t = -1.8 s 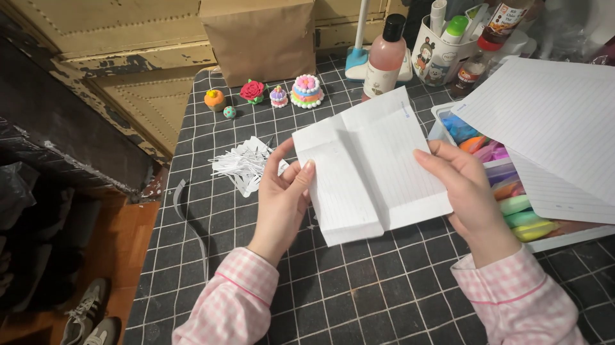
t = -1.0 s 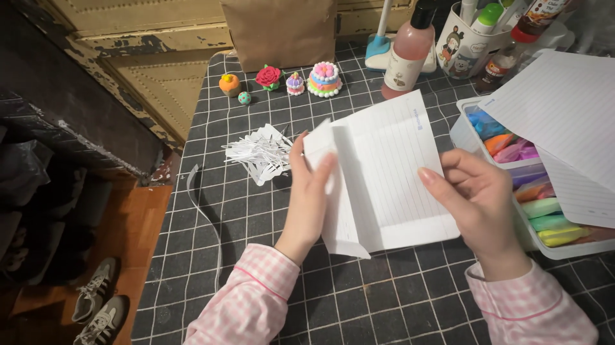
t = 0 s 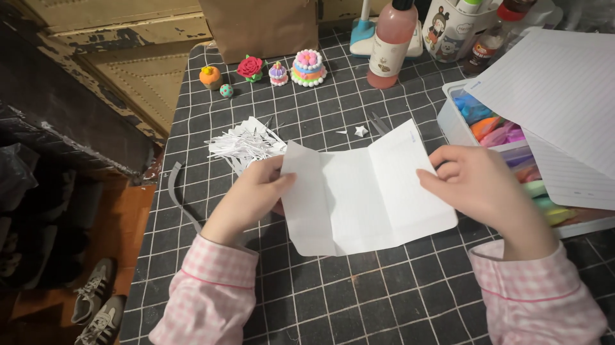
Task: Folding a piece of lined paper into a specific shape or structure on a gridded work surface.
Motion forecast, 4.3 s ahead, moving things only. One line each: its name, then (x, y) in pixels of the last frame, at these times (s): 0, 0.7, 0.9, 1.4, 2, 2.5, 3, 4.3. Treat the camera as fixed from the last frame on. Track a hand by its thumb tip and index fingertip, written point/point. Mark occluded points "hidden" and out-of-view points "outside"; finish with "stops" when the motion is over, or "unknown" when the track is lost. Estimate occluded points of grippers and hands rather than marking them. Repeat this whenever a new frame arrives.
creased white lined paper sheet: (363, 196) (358, 201) (359, 203) (359, 200) (372, 199) (361, 199) (358, 207) (361, 221)
left hand: (292, 178)/(308, 173) (314, 188)/(313, 172) (316, 180)/(315, 159) (310, 172)/(311, 169) (336, 166)/(332, 131) (348, 163)/(352, 138) (351, 165)/(350, 146) (358, 177)/(358, 180)
right hand: (418, 176)/(431, 181) (389, 190)/(395, 195) (388, 179)/(406, 179) (388, 162)/(388, 150) (402, 166)/(399, 152) (404, 166)/(407, 153) (404, 167)/(407, 158) (382, 173)/(387, 162)

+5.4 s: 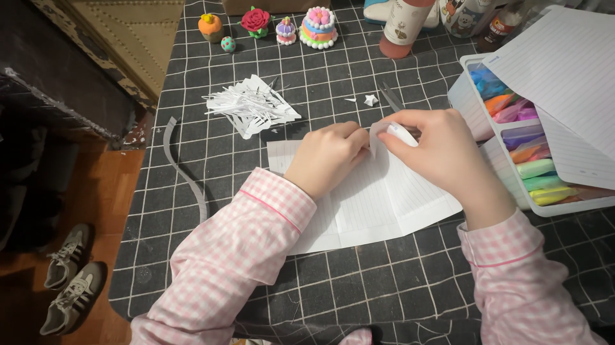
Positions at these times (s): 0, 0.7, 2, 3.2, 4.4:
creased white lined paper sheet: (363, 195) (374, 189) (380, 128) (365, 140) (368, 153)
left hand: (359, 148)/(361, 148) (320, 149)/(322, 135) (311, 67)/(307, 90) (340, 123)/(319, 127) (350, 107)/(332, 104)
right hand: (387, 140)/(381, 127) (416, 121)/(420, 134) (485, 74)/(508, 119) (410, 119)/(407, 119) (407, 115)/(401, 117)

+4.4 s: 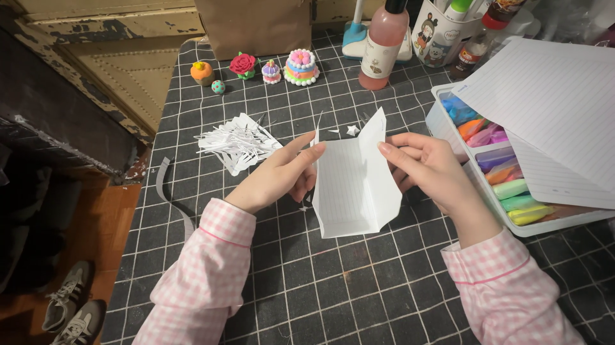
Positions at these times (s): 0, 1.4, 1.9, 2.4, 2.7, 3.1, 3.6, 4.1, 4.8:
left hand: (324, 145)/(313, 139) (322, 139)/(305, 139) (322, 139)/(305, 140) (324, 140)/(306, 141) (323, 140)/(306, 140) (322, 140)/(305, 140) (324, 140)/(305, 140) (302, 146)/(300, 151) (289, 164)/(289, 160)
right hand: (380, 148)/(378, 148) (376, 150)/(372, 156) (376, 150)/(372, 155) (376, 150)/(372, 155) (376, 150)/(372, 155) (375, 150)/(372, 155) (375, 151)/(372, 155) (393, 152)/(392, 144) (396, 155)/(394, 148)

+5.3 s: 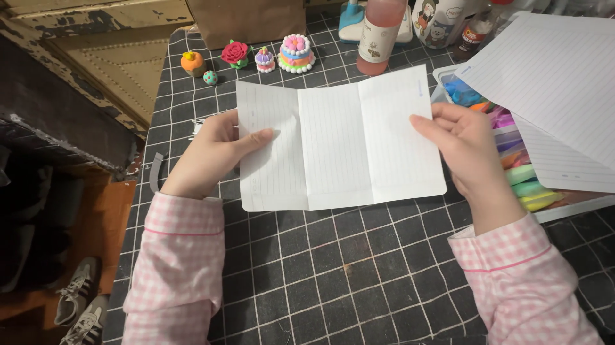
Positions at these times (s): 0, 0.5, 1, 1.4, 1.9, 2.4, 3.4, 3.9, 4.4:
creased white lined paper sheet: (337, 146) (331, 182) (335, 238) (336, 245) (337, 260) (337, 272) (342, 282) (343, 285) (336, 269)
left hand: (275, 131)/(277, 122) (256, 159)/(265, 138) (274, 214)/(287, 186) (288, 223)/(300, 183) (283, 228)/(291, 213) (293, 244)/(319, 233) (309, 313)/(327, 275) (304, 324)/(326, 285) (296, 241)/(322, 223)
right hand: (410, 120)/(415, 127) (396, 140)/(394, 137) (389, 195)/(382, 185) (377, 218)/(374, 197) (390, 225)/(382, 221) (397, 242)/(368, 236) (393, 301)/(368, 274) (392, 312)/(368, 290) (389, 249)/(365, 230)

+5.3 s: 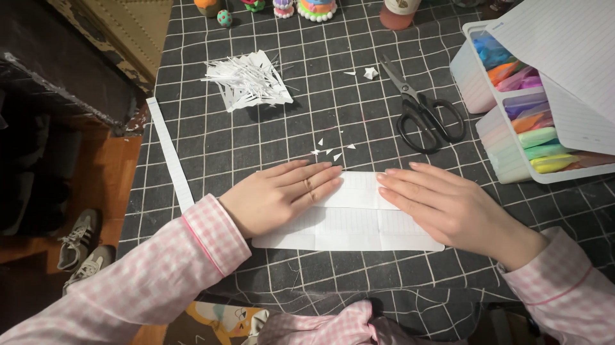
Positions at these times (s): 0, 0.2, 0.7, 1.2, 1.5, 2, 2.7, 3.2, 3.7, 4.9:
creased white lined paper sheet: (351, 211) (350, 212) (350, 213) (350, 217) (351, 217) (350, 216) (347, 215) (350, 216) (350, 189) (348, 162)
left hand: (312, 199)/(339, 180) (307, 197)/(334, 180) (311, 212)/(335, 196) (312, 228)/(335, 215) (301, 247)/(335, 216) (336, 234)/(346, 199) (293, 241)/(283, 180) (295, 234)/(287, 181) (294, 152)/(285, 123) (284, 185)/(277, 185)
right hand: (407, 197)/(380, 190) (407, 203)/(380, 195) (407, 210)/(382, 201) (407, 229)/(382, 217) (411, 235)/(381, 218) (334, 238)/(338, 191) (418, 229)/(424, 186) (419, 230)/(412, 198) (446, 156)/(454, 169) (434, 179)/(434, 186)

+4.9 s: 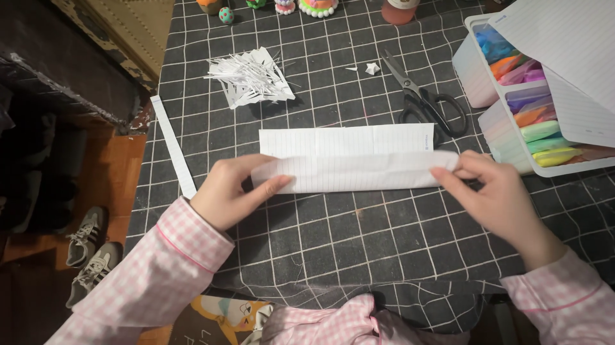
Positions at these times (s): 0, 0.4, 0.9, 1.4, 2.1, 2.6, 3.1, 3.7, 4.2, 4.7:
creased white lined paper sheet: (351, 160) (349, 157) (345, 159) (346, 159) (347, 155) (345, 161) (350, 160) (349, 179) (354, 191) (354, 182)
left hand: (288, 183)/(281, 182) (285, 165)/(264, 176) (283, 169)/(260, 176) (287, 175)/(296, 134) (304, 194)/(340, 180) (240, 202)/(307, 183) (301, 193)/(294, 144) (301, 170)/(303, 167) (323, 222)/(341, 186) (307, 212)/(297, 162)
right hand: (437, 176)/(437, 182) (425, 157)/(440, 177) (420, 160)/(432, 176) (419, 165)/(436, 174) (327, 227)/(332, 179) (396, 217)/(401, 170) (389, 193)/(402, 139) (409, 207)/(397, 207) (431, 211)/(401, 213) (434, 182)/(447, 146)

